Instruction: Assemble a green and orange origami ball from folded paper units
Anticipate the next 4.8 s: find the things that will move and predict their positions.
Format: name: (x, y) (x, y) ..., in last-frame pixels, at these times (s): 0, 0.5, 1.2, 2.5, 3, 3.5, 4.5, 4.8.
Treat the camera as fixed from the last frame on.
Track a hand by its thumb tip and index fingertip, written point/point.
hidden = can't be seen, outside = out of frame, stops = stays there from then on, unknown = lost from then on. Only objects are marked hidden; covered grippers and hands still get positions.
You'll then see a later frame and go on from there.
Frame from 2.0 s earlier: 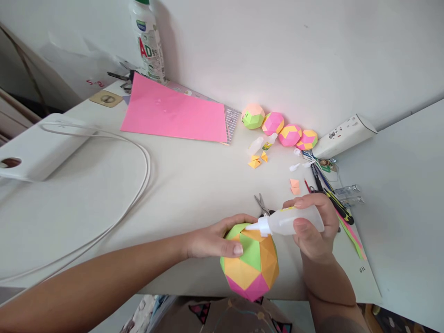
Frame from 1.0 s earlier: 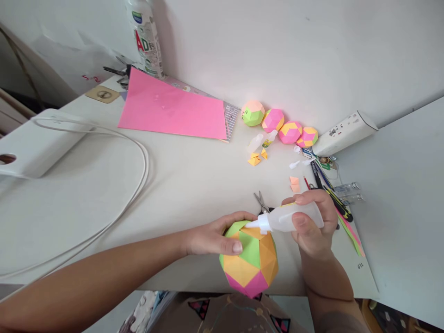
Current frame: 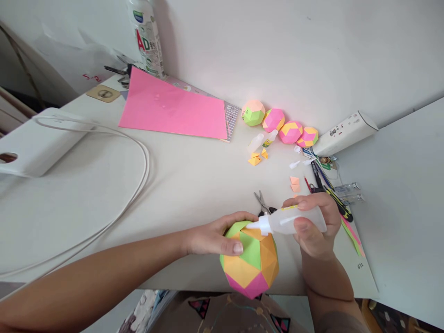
large green, orange and pink origami ball: (250, 260) (247, 265) (245, 268) (249, 244) (246, 219) (244, 212) stops
translucent glue bottle with yellow label: (291, 221) (293, 235) (301, 253) (301, 204) (295, 176) (285, 179) stops
black-handled scissors: (263, 205) (263, 205) (263, 205) (263, 205) (263, 205) (263, 205) (270, 212) (273, 210)
left hand: (242, 250)/(260, 224) (243, 252)/(260, 229) (245, 252)/(260, 236) (240, 237)/(257, 211) (248, 233)/(248, 195) (247, 234)/(246, 190) (243, 225)/(246, 191) (243, 225)/(247, 191)
right hand: (293, 220)/(299, 209) (294, 249)/(299, 241) (290, 282)/(292, 264) (319, 203)/(308, 186) (284, 181)/(283, 174) (275, 190)/(281, 183) (274, 221)/(273, 217) (278, 218)/(275, 211)

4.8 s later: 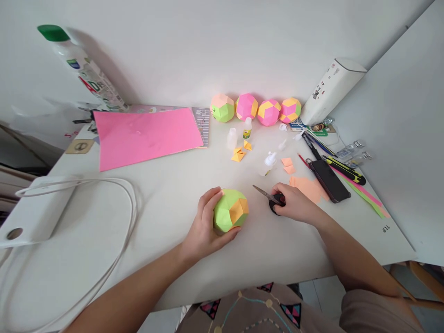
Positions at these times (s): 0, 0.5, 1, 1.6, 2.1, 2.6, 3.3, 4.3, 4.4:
large green, orange and pink origami ball: (231, 211) (231, 213) (232, 213) (237, 252) (242, 252) (246, 244) (242, 239) (238, 230) (239, 230)
black-handled scissors: (271, 198) (259, 223) (262, 225) (268, 201) stops
left hand: (237, 225)/(226, 192) (237, 226)/(227, 194) (237, 228)/(228, 194) (216, 245)/(239, 206) (225, 223)/(237, 222) (241, 256)/(247, 213) (242, 246)/(244, 213) (237, 235)/(237, 209) (237, 235)/(237, 209)
right hand: (277, 206)/(272, 199) (265, 231)/(255, 221) (270, 230)/(258, 220) (269, 200)/(268, 204) (254, 266)/(237, 219) (247, 262)/(240, 218) (247, 270)/(241, 228) unknown

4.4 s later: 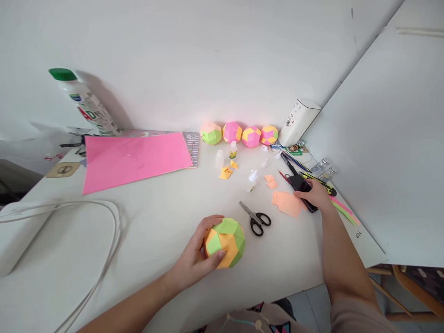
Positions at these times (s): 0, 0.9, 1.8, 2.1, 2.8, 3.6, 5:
large green, orange and pink origami ball: (225, 242) (225, 246) (205, 227) (193, 231) (183, 244) (188, 246) (210, 244)
left hand: (223, 247)/(223, 223) (223, 264)/(225, 233) (188, 218)/(199, 208) (182, 209)/(203, 209) (172, 217)/(205, 219) (180, 216)/(208, 215) (199, 218)/(227, 221)
right hand: (296, 191)/(304, 181) (251, 234)/(267, 243) (253, 253)/(263, 244) (259, 247)/(264, 242) (269, 238)/(268, 235) (266, 240)/(266, 235) (252, 254)/(253, 243)

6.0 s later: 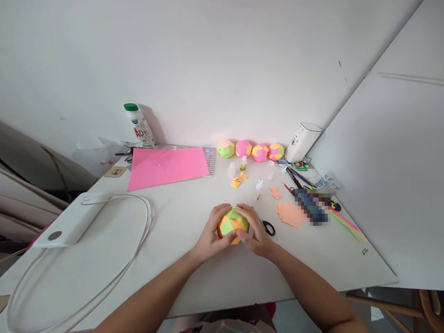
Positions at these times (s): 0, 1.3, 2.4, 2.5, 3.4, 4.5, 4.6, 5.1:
left hand: (235, 231)/(234, 210) (230, 225)/(237, 221) (228, 222)/(237, 219) (229, 223)/(235, 211) (230, 226)/(234, 214) stops
right hand: (238, 233)/(235, 211) (238, 229)/(237, 223) (240, 227)/(232, 229) (240, 227)/(232, 228) (239, 229)/(232, 229) (239, 229)/(232, 229) (239, 228)/(232, 229) (240, 227)/(235, 216)

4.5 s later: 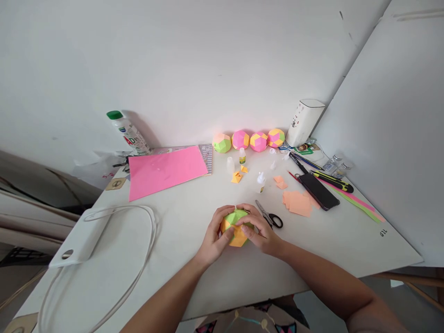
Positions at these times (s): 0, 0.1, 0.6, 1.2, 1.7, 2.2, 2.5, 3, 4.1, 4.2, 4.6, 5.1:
large green, orange and pink origami ball: (236, 228) (236, 228) (237, 227) (238, 227) (245, 235) (234, 218) (233, 213) (237, 225) (233, 225) (233, 225) (240, 236) (239, 234)
black-handled scissors: (268, 216) (268, 216) (268, 216) (268, 216) (268, 216) (264, 213) (267, 212) (263, 216) (250, 210) (249, 208) (249, 209) (258, 201)
left hand: (234, 225)/(237, 211) (234, 225)/(237, 211) (235, 226)/(237, 209) (235, 223)/(234, 208) (236, 234)/(235, 205) (239, 230)/(227, 203) (237, 225)/(229, 200) (231, 230)/(232, 203) (218, 223)/(237, 208) (217, 224)/(236, 208) (223, 236)/(242, 210) (228, 237)/(238, 211)
right hand: (243, 227)/(235, 228) (243, 227)/(236, 227) (244, 225)/(237, 214) (244, 223)/(239, 208) (250, 214)/(238, 210) (258, 211)/(261, 210) (265, 217)/(266, 216) (263, 218)/(263, 217) (248, 214)/(249, 214) (249, 211)/(250, 210) (255, 202)/(256, 211) (262, 198)/(260, 197)

